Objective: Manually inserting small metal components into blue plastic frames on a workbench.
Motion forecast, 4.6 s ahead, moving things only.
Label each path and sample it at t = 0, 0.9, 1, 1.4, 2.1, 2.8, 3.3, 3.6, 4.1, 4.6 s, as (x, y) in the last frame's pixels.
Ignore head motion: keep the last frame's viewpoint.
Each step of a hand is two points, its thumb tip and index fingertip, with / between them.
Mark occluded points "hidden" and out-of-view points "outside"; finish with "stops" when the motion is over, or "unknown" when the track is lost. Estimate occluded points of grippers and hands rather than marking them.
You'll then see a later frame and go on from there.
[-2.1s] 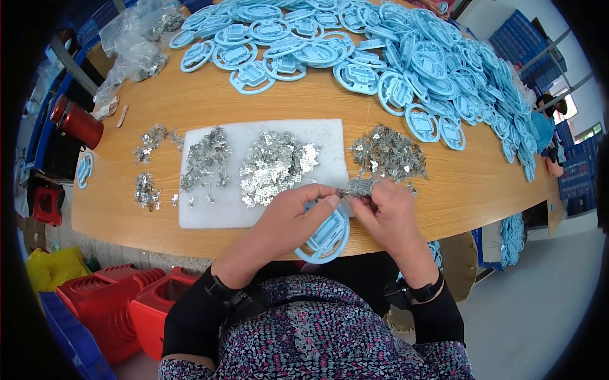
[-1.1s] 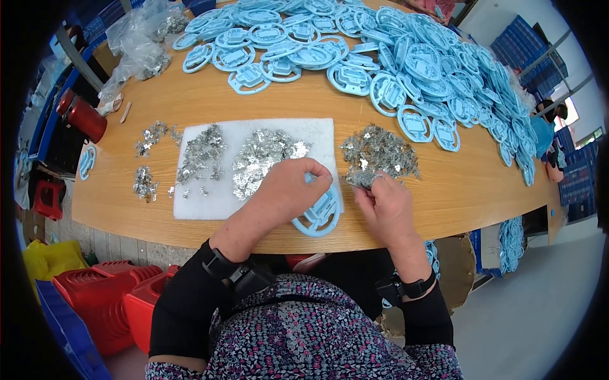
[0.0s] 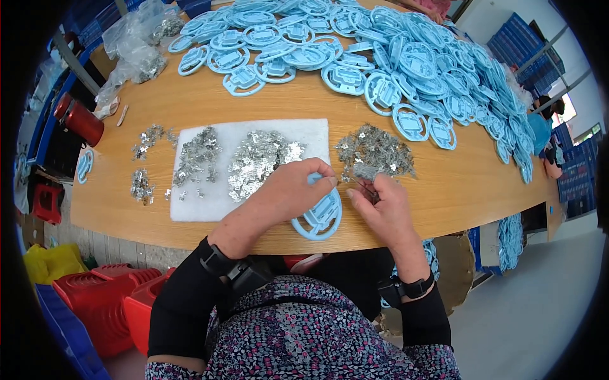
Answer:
light blue oval plastic frame: (317, 208) (314, 215) (313, 215) (312, 217) (315, 222) (314, 215) stops
left hand: (332, 182)/(327, 181) (332, 187)/(330, 189) (331, 187)/(331, 189) (331, 192)/(329, 193) (333, 196)/(335, 194) (333, 195)/(333, 191) (333, 192)/(332, 190) stops
right hand: (353, 191)/(368, 193) (343, 197)/(355, 197) (343, 197)/(356, 197) (343, 202)/(367, 199) (341, 208)/(357, 204) (348, 198)/(343, 198) (353, 192)/(349, 197) (351, 198)/(351, 181) (336, 203)/(345, 200) (344, 194)/(346, 186)

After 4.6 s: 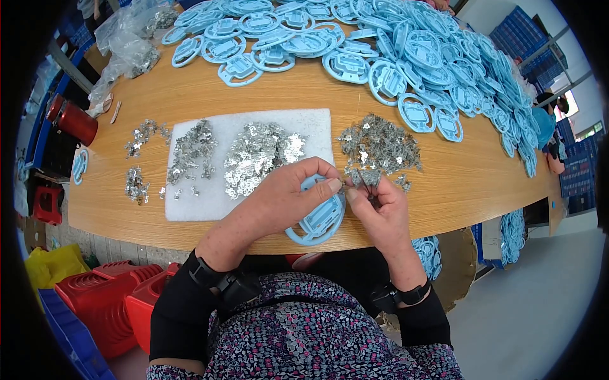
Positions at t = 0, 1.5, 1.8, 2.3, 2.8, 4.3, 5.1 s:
light blue oval plastic frame: (316, 212) (314, 218) (314, 218) (315, 217) (319, 231) stops
small metal contact piece: (344, 185) (344, 189) (343, 191) (340, 188) (339, 197) (340, 205) (339, 207)
left hand: (337, 185)/(334, 185) (335, 192)/(332, 194) (335, 194)/(331, 193) (335, 189)/(328, 193) (335, 188)/(338, 197) (334, 196)/(326, 202) (337, 204)/(327, 207)
right hand: (348, 189)/(350, 181) (350, 195)/(358, 189) (349, 199)/(352, 186) (352, 204)/(354, 192) (355, 227)/(354, 213) (357, 198)/(375, 205) (354, 198)/(366, 197)

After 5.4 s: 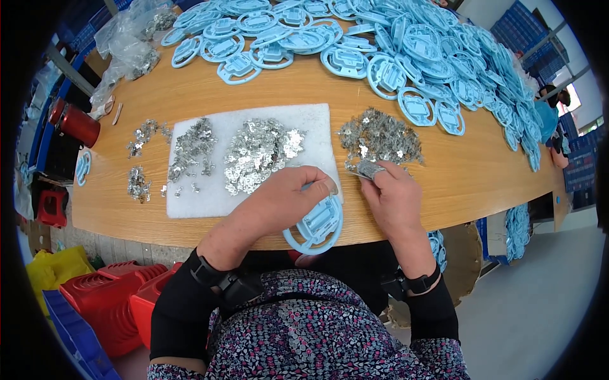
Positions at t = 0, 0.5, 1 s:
small metal contact piece: (334, 193) (337, 182) (328, 180)
right hand: (364, 177)/(376, 183) (339, 192)/(353, 191) (333, 187)/(348, 188)

